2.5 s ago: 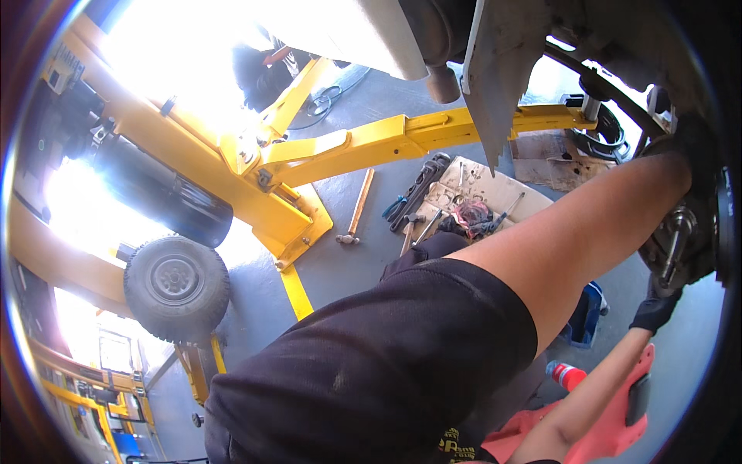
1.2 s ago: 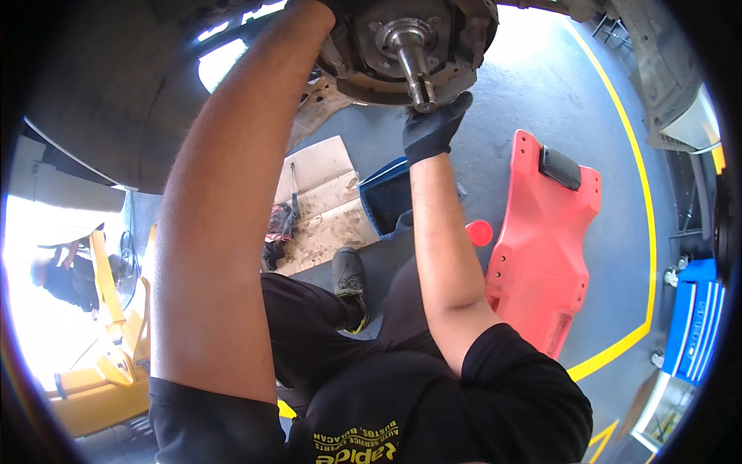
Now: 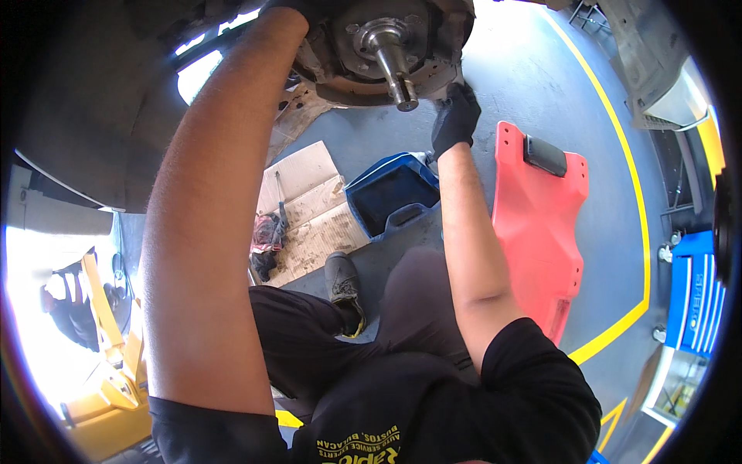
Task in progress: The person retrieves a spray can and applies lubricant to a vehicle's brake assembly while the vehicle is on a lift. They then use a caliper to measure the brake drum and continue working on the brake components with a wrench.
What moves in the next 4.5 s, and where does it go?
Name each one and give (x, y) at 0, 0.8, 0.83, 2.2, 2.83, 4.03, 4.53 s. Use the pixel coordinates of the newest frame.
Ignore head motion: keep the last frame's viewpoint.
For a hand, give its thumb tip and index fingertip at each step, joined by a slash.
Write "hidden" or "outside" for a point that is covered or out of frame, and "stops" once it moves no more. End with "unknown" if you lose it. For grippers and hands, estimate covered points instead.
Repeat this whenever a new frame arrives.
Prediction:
piece of sandpaper: (456, 84) (420, 105) (425, 105) (460, 72) (414, 139) (406, 112) (432, 100)
black work glove: (456, 118) (439, 123) (443, 123) (454, 117) (442, 160) (427, 148) (445, 123)
left hand: outside outside outside outside (255, 166)/(254, 146) (328, 200)/(321, 196) (342, 203)/(325, 195)
right hand: (452, 79)/(448, 69) (430, 86)/(420, 81) (434, 86)/(424, 80) (445, 85)/(445, 81) (425, 144)/(423, 139) (410, 123)/(404, 103) (435, 88)/(424, 79)

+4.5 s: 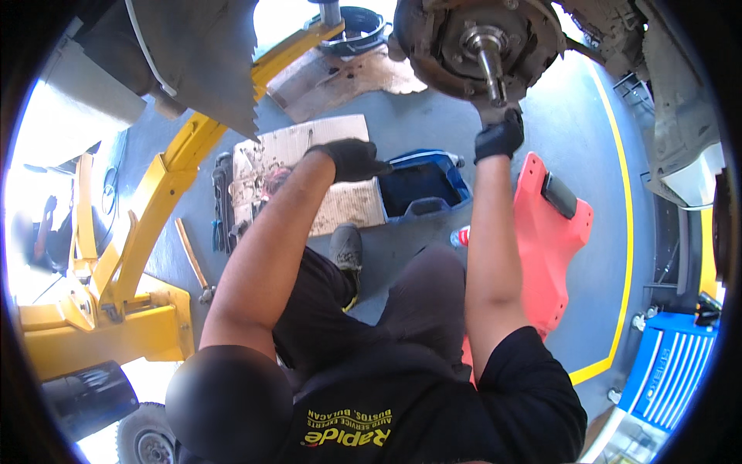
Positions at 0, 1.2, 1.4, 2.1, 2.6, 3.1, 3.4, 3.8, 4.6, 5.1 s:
black work glove: (500, 136) (442, 181) (448, 186) outside (620, 384) (666, 328) (687, 333) hidden (662, 385) (659, 391)
left hand: (392, 171)/(372, 160) (423, 137)/(412, 142) (454, 131)/(463, 157) (501, 459)/(498, 454) (624, 389)/(624, 378) (672, 321)/(670, 321) (694, 327)/(693, 322) unknown
right hand: (502, 104)/(494, 93) (426, 158)/(426, 153) (447, 158)/(454, 145) outside unknown

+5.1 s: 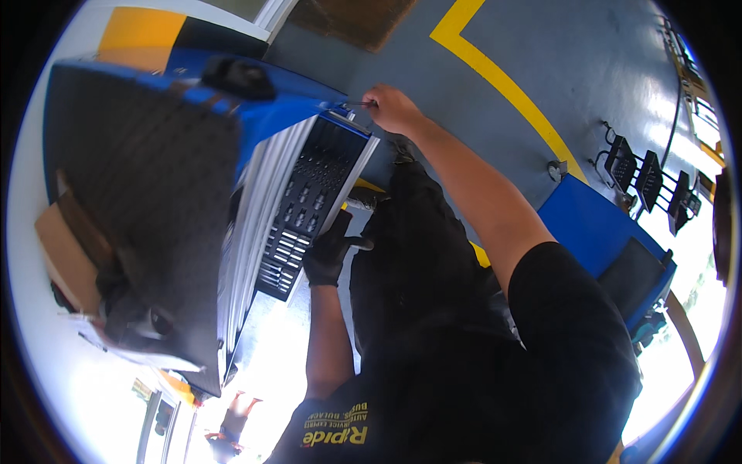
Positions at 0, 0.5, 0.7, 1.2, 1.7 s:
black work glove: (337, 227) (331, 201) (316, 183) (338, 194) (356, 202)
tool cabinet drawer with sockets: (315, 206) (316, 175) (317, 176) (313, 198) (328, 204)
black coiled cord with metal tip: (348, 104) (281, 109) (290, 122) (306, 122) (429, 117)
left hand: (347, 237)/(342, 220) (329, 205)/(323, 195) (329, 188)/(310, 180) (301, 201)/(328, 180) (342, 212)/(343, 201)
right hand: (368, 105)/(367, 104) (377, 89)/(361, 100) (384, 96)/(366, 111) (398, 124)/(389, 145) (509, 140)/(507, 129)

